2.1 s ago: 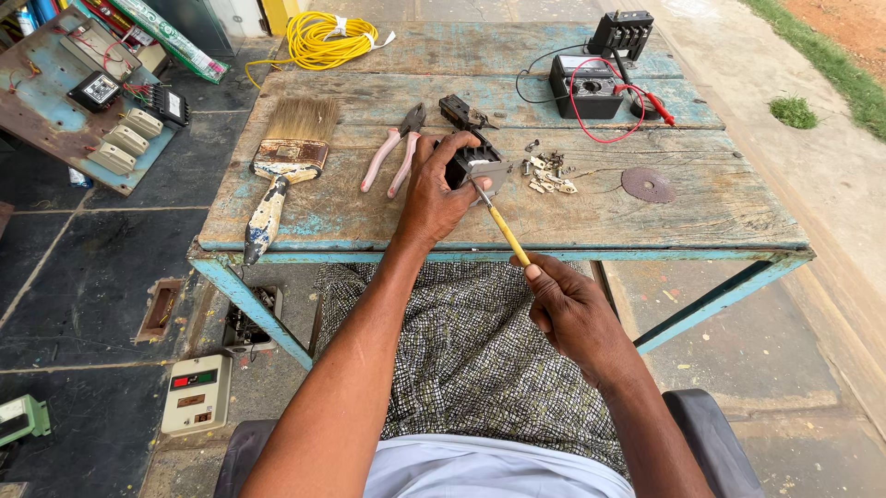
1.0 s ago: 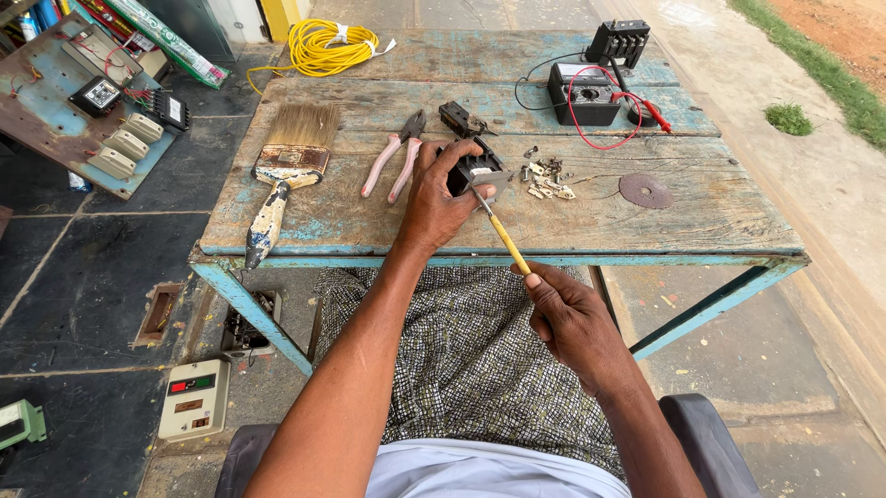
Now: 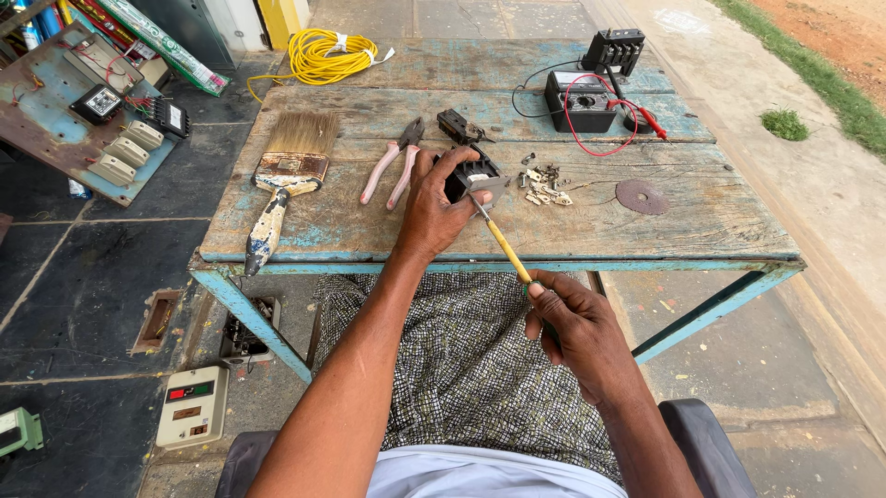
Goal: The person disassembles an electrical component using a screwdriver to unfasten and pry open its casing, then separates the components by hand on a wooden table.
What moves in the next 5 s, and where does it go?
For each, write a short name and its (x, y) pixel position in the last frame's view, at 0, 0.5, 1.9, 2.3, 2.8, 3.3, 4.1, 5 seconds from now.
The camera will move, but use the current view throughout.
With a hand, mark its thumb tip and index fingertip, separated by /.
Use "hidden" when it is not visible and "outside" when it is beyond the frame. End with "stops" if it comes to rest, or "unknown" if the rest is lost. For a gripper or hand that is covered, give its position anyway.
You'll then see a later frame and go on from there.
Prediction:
screwdriver with yellow shaft and green handle: (519, 267) (518, 273) (517, 268) (516, 269) (528, 269) (537, 258) (541, 239) (543, 237)
left hand: (491, 201)/(478, 157) (493, 202)/(476, 151) (489, 199)/(482, 177) (490, 199)/(482, 179) (495, 201)/(487, 187) (495, 198)/(487, 183) (490, 192)/(478, 168) (487, 197)/(464, 140)
right hand: (539, 289)/(525, 279) (539, 286)/(508, 294) (536, 281)/(504, 293) (535, 282)/(504, 295) (552, 278)/(522, 298) (542, 280)/(555, 265) (558, 254)/(573, 258) (543, 259)/(582, 236)

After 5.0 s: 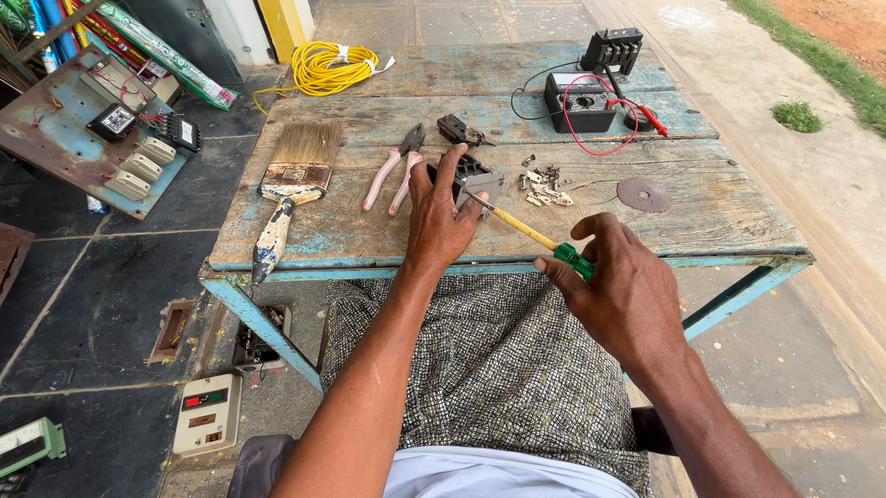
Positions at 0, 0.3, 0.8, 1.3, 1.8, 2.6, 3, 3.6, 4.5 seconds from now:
screwdriver with yellow shaft and green handle: (539, 238) (535, 242) (533, 241) (534, 244) (533, 248) (529, 251) (525, 271) stops
left hand: (486, 200)/(461, 146) (483, 203)/(448, 148) (483, 201)/(436, 150) (477, 204)/(440, 155) (478, 207)/(443, 158) (481, 222)/(434, 144) (479, 222)/(434, 141) (479, 230)/(439, 138) (480, 228)/(443, 142)
right hand: (538, 260)/(578, 236) (537, 257)/(570, 239) (540, 270)/(572, 252) (542, 261)/(566, 256) (549, 263)/(561, 277) (546, 264)/(567, 249) (531, 293)/(547, 282) (524, 301)/(535, 284) (523, 300)/(541, 277)

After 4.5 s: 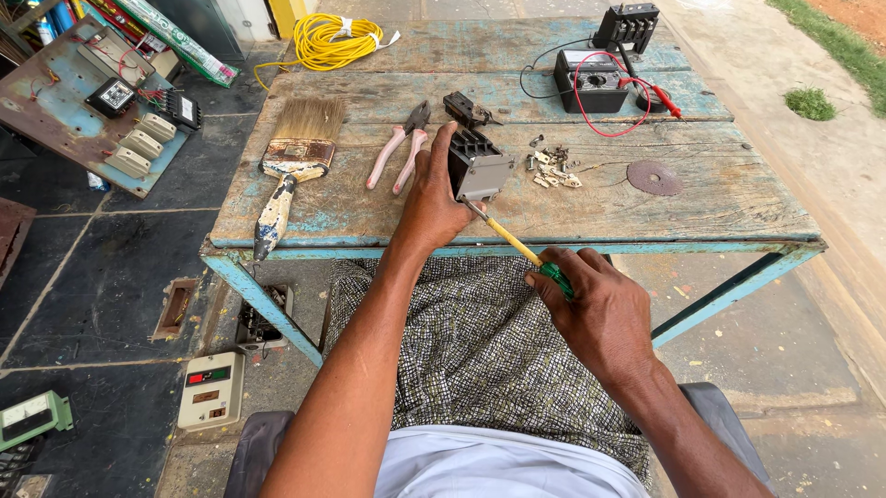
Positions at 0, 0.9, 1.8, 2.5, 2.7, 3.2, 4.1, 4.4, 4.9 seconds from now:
right hand: (529, 284)/(548, 260) (528, 283)/(545, 258) (525, 272)/(519, 274) (536, 266)/(560, 248) (543, 266)/(552, 268) (539, 275)/(551, 271) (529, 285)/(545, 268) (546, 270)/(531, 265) (537, 266)/(518, 278)

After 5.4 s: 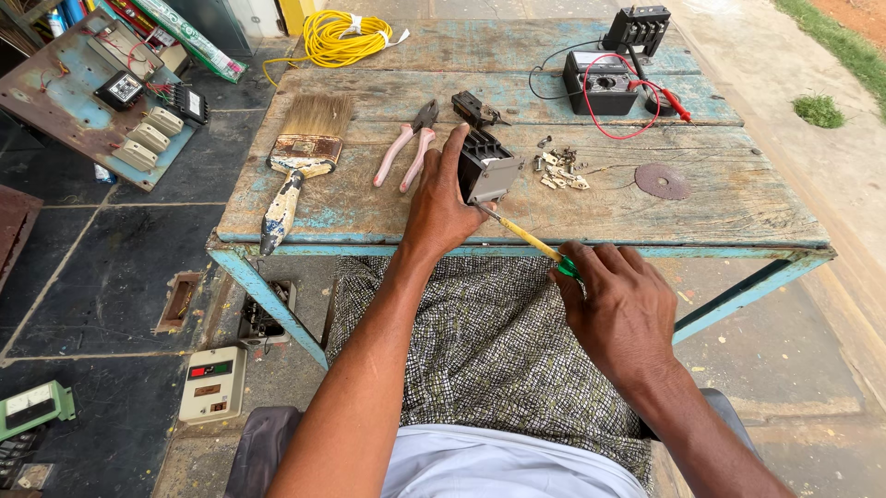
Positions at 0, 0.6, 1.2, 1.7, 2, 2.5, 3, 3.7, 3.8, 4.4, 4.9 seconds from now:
right hand: (549, 271)/(565, 245) (547, 279)/(578, 256) (546, 275)/(578, 247) (549, 266)/(570, 264) (546, 272)/(573, 263) (558, 271)/(576, 273) (542, 272)/(576, 253) (559, 274)/(565, 275) (550, 278)/(560, 265) (549, 276)/(565, 261) (557, 270)/(575, 263)

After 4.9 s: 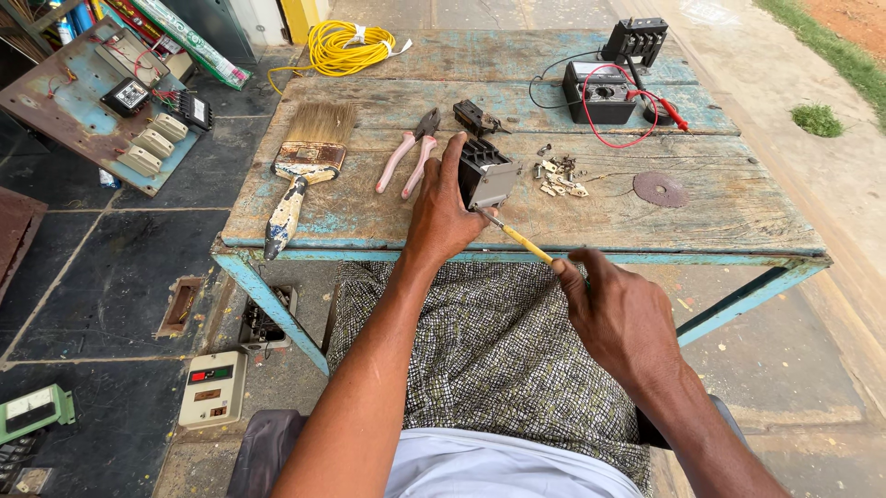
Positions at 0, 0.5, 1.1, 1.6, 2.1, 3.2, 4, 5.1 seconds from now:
screwdriver with yellow shaft and green handle: (544, 256) (543, 259) (555, 209) (501, 169) (498, 168) (505, 155) (498, 166) (493, 161)
black contactor block with grey metal base plate: (487, 174) (486, 175) (483, 174) (469, 174) (467, 171) stops
left hand: (495, 216)/(458, 132) (495, 216)/(458, 131) (492, 213)/(446, 133) (481, 207)/(457, 139) (473, 211)/(473, 191) (473, 203)/(469, 192) (468, 202)/(466, 199) (466, 203)/(465, 201)
right hand: (559, 274)/(577, 267) (534, 284)/(582, 255) (530, 213)/(538, 218) (477, 174)/(484, 180) (476, 171)/(478, 184) (479, 172)/(483, 175) stops

